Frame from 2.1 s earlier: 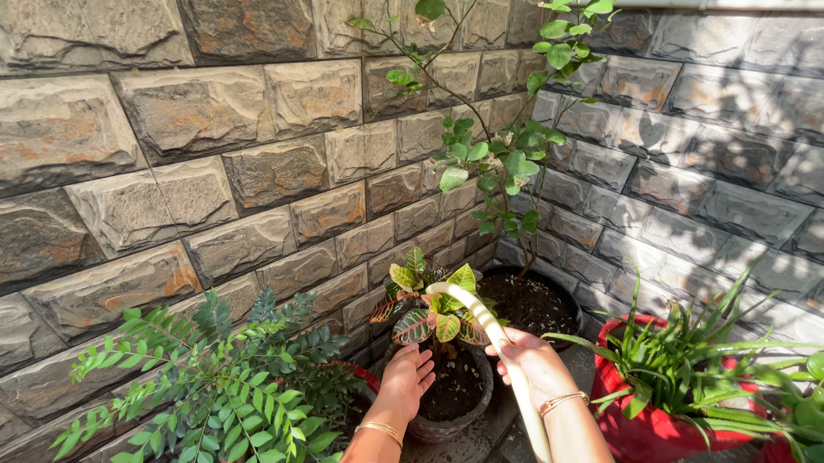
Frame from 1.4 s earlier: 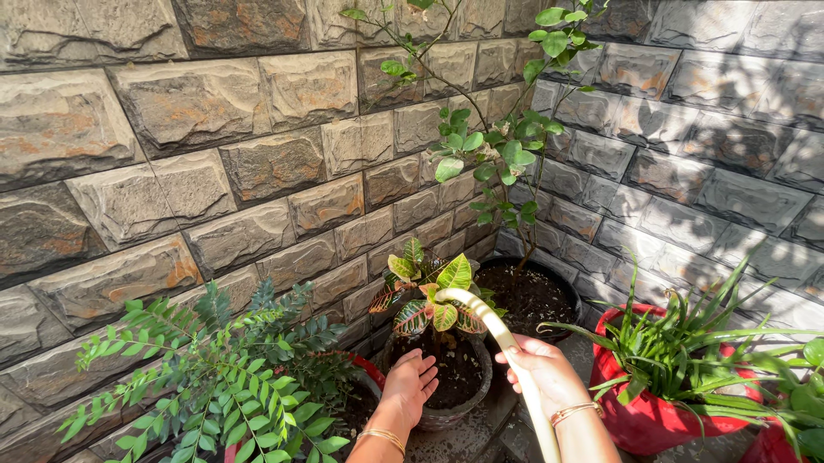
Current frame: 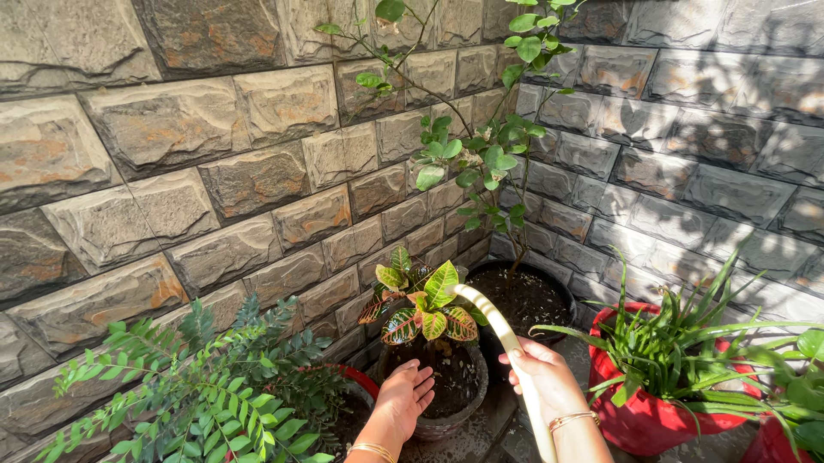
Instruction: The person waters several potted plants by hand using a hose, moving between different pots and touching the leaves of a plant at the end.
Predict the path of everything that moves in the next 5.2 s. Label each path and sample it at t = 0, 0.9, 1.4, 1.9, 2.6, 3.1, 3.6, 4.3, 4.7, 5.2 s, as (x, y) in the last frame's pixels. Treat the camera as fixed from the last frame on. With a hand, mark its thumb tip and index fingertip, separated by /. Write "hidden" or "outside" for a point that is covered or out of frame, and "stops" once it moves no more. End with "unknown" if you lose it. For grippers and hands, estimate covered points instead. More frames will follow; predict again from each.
cream garden hose: (510, 342) (513, 318) (511, 300) (508, 296) (515, 321) (525, 327) (508, 310) (507, 300) (512, 311) (526, 328)
left hand: (410, 365)/(417, 363) (415, 351)/(423, 348) (407, 343)/(414, 339) (410, 346)/(417, 341) (413, 351)/(419, 346) (414, 355)/(421, 352) (406, 361)/(413, 356) (402, 364)/(409, 358) (408, 351)/(413, 345) (419, 328)/(426, 326)
right hand: (513, 353)/(505, 340) (517, 326)/(511, 317) (512, 304)/(507, 299) (508, 300)/(501, 295) (517, 324)/(511, 317) (527, 334)/(524, 328) (510, 315)/(502, 310) (512, 307)/(504, 303) (516, 313)/(507, 310) (528, 331)/(521, 325)

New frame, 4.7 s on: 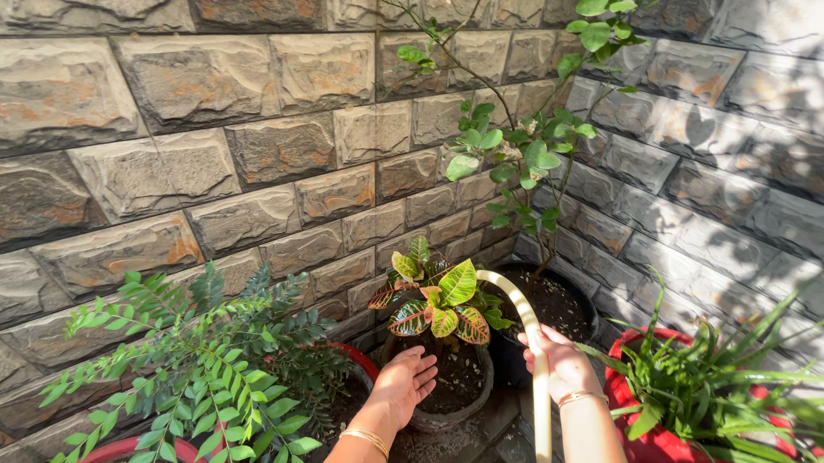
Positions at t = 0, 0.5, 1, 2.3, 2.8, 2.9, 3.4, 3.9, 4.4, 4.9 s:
cream garden hose: (532, 328) (544, 349) (535, 363) (510, 394) (466, 380) (462, 375) (422, 390) (368, 405) (352, 446) outside
left hand: (414, 354)/(421, 348) (429, 333)/(437, 330) (430, 331)/(439, 325) (445, 358)/(451, 355) (465, 373)/(473, 384) (460, 370)/(468, 377) (420, 371)/(428, 380) (364, 393)/(376, 400) (347, 443)/(366, 453) outside
right hand: (535, 331)/(526, 326) (546, 354)/(539, 346) (538, 370)/(530, 358) (512, 402)/(506, 389) (472, 419)/(476, 414) (470, 419)/(470, 412) (499, 419)/(492, 423) (458, 432)/(449, 432) (422, 451)/outside outside

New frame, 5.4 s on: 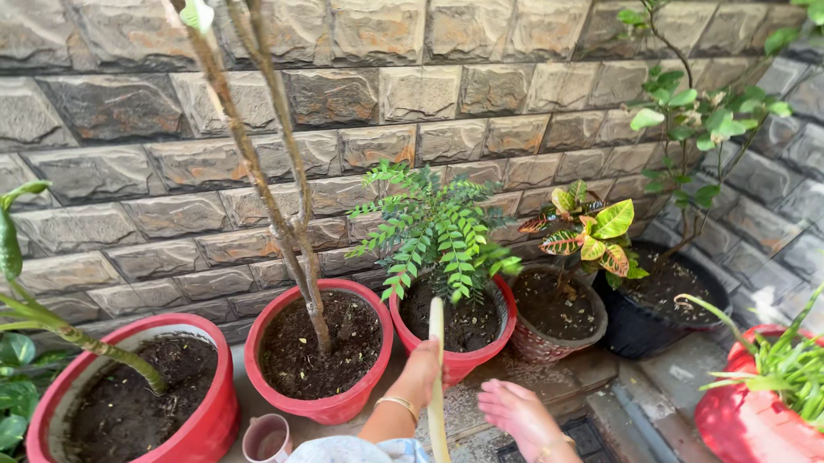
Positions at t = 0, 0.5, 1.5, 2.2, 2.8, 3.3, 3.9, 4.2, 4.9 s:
cream garden hose: (436, 350) (429, 350) (410, 323) (456, 357) (470, 363) (489, 355) (516, 349) (515, 336) (510, 326)
left hand: (435, 338)/(444, 349) (424, 329)/(436, 340) (412, 286)/(420, 300) (457, 327)/(463, 332) (443, 323)/(446, 318) (426, 309)/(430, 303) (404, 300)/(409, 297) (404, 296)/(410, 292) (405, 286)/(412, 281)
right hand: (496, 388)/(485, 388) (443, 394)/(431, 387) (405, 333)/(395, 352) (458, 372)/(447, 391) (474, 369)/(462, 387) (493, 358)/(478, 375) (521, 351)/(504, 364) (519, 339)/(503, 353) (515, 330)/(499, 344)

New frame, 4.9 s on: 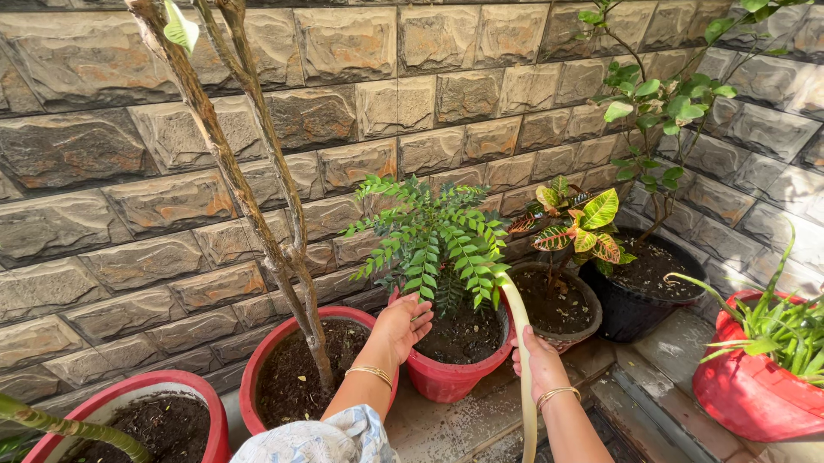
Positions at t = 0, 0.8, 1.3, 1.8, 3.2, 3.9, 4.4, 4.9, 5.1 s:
cream garden hose: (521, 324) (512, 326) (505, 336) (497, 325) (508, 314) (547, 324) (582, 287) (570, 286) (557, 281)
left hand: (413, 300)/(418, 294) (406, 301)/(412, 295) (401, 302)/(406, 300) (394, 307)/(399, 302) (396, 304)/(401, 301) (424, 298)/(430, 295) (427, 287)/(432, 284) (422, 282)/(421, 267) (426, 269)/(426, 254)
right hand: (528, 327)/(514, 344) (519, 328)/(506, 348) (512, 337)/(502, 359) (503, 329)/(491, 347) (512, 316)/(500, 330) (556, 332)/(542, 350) (593, 298)/(575, 318) (582, 285)/(562, 308) (570, 281)/(554, 307)

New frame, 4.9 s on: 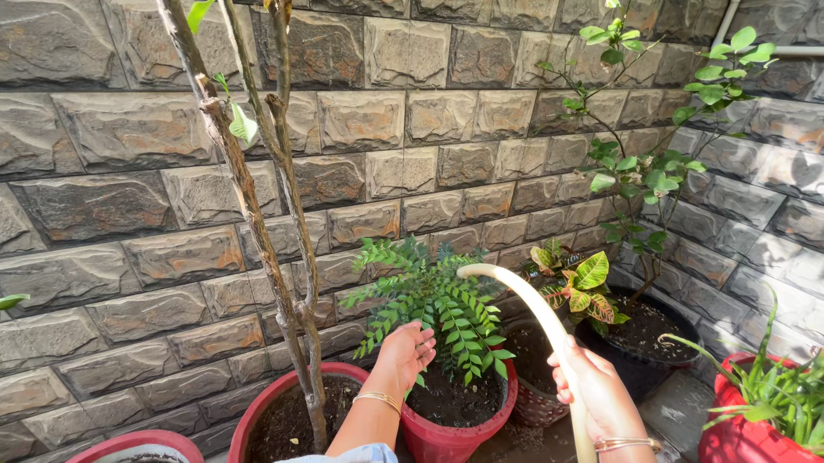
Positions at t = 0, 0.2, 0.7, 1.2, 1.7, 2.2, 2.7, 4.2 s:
cream garden hose: (559, 340) (547, 334) (552, 339) (568, 345) (564, 353) (557, 339) (534, 337) (549, 392)
left hand: (422, 336)/(420, 321) (426, 323)/(425, 309) (425, 314)/(424, 303) (413, 302)/(415, 299) (406, 300)/(410, 298) (386, 303)/(390, 297) (379, 307)/(383, 304) (365, 394)/(369, 389)
right hand: (570, 339)/(553, 361) (558, 335)/(546, 359) (561, 337)/(547, 361) (577, 341)/(563, 366) (572, 351)/(564, 378) (567, 340)/(555, 362) (544, 338)/(533, 362) (556, 398)/(543, 419)

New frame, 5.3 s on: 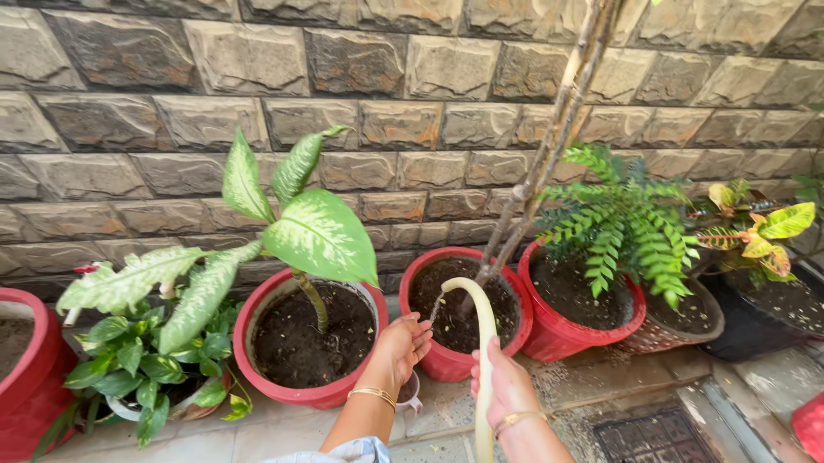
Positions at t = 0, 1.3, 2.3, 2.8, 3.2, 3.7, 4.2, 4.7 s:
cream garden hose: (488, 334) (477, 340) (490, 356) (487, 373) (504, 372) (468, 371) (504, 365) (508, 364)
left hand: (416, 325)/(418, 314) (412, 318)/(418, 311) (398, 306)/(406, 303) (398, 310)/(408, 307) (402, 314)/(412, 311) (398, 317)/(406, 312) stops
right hand: (495, 340)/(474, 357) (482, 341)/(470, 358) (493, 362)/(478, 378) (491, 375)/(480, 395) (507, 374)/(494, 394) (471, 370)/(461, 393) (505, 370)/(492, 386) (509, 369)/(495, 385)

